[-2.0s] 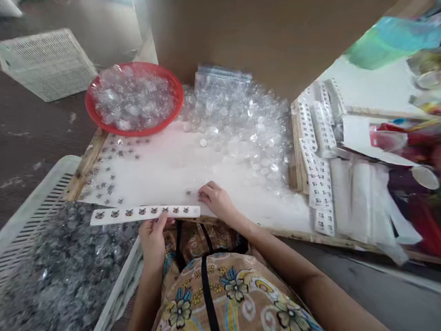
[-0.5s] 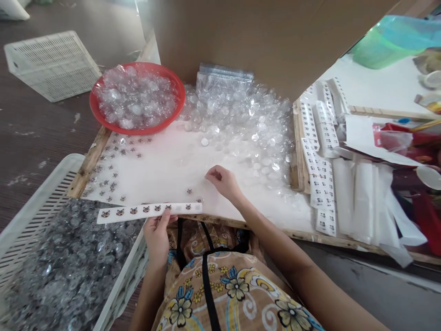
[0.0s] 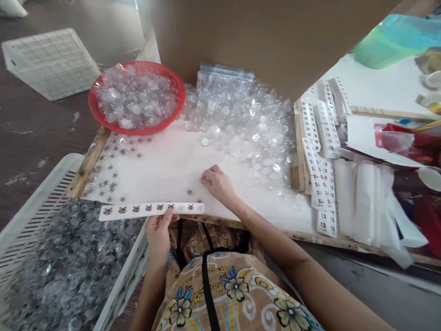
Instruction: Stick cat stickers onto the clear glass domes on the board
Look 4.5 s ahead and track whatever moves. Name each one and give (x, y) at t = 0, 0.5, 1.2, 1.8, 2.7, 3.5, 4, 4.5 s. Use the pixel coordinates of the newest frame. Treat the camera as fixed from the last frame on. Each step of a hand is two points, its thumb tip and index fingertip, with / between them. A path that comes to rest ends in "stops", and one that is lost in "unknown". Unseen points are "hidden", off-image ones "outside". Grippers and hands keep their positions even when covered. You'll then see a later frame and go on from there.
white strip of cat stickers: (152, 210) (75, 246) (148, 203) (156, 202) (156, 206) (162, 204) stops
left hand: (170, 209)/(170, 207) (105, 228)/(100, 234) (168, 202)/(166, 199) (177, 202)/(176, 203) (175, 205)/(173, 202) (176, 206)/(181, 205) (175, 206)/(179, 208) (176, 207)/(180, 209)
right hand: (206, 179)/(203, 181) (208, 180)/(205, 178) (200, 188)/(197, 187) (223, 176)/(224, 177) (199, 180)/(195, 179) (183, 202)/(183, 205) (193, 177)/(193, 179) (193, 178)/(191, 179)

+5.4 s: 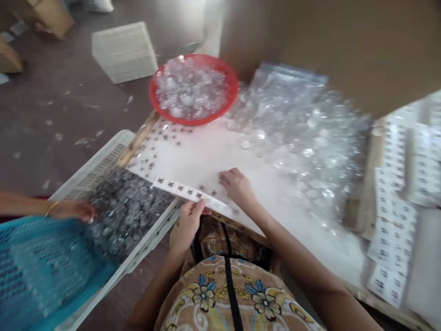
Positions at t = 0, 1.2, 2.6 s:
white strip of cat stickers: (194, 195) (161, 235) (132, 219)
left hand: (204, 200)/(207, 205) (170, 236)/(181, 228) (143, 217)/(150, 213)

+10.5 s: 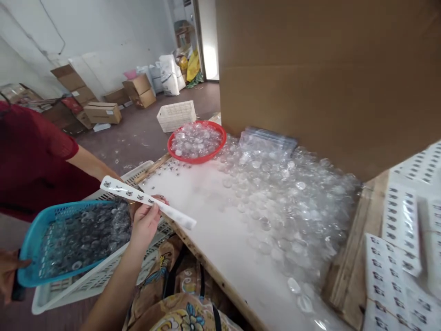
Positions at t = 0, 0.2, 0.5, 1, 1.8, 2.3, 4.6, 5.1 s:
white strip of cat stickers: (150, 201) (127, 212) (81, 231) (68, 237) (62, 237) (64, 234) hidden hidden
small orange piece: hidden (246, 185) (117, 202) (80, 219) (58, 223) (59, 222) hidden hidden
left hand: (158, 205)/(160, 204) (137, 214)/(144, 212) (88, 229)/(99, 227) (67, 236)/(75, 235) (56, 237)/(60, 234) (63, 232)/(56, 232) unknown

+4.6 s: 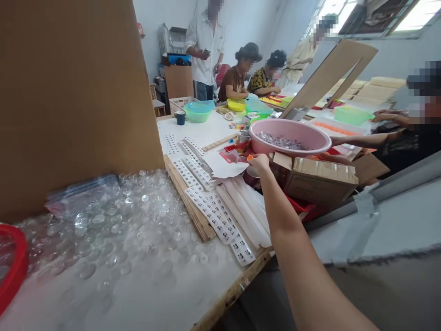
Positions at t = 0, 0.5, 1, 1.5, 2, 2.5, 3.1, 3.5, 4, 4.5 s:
right hand: (246, 154)/(248, 155) (232, 142)/(232, 138) (129, 281)/(111, 275) (108, 298)/(99, 285) outside outside outside outside outside outside

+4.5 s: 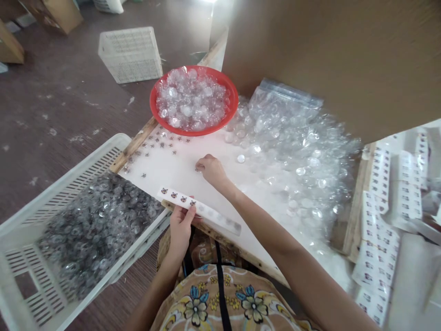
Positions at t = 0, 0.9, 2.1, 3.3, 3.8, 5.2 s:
white strip of cat stickers: (199, 208) (198, 206) (200, 209) (199, 208) (199, 208) (187, 202)
right hand: (200, 167)/(195, 168) (210, 177)/(212, 179) (206, 163)/(197, 152) (210, 165)/(204, 157) (212, 164)/(213, 165) (187, 200)/(188, 202)

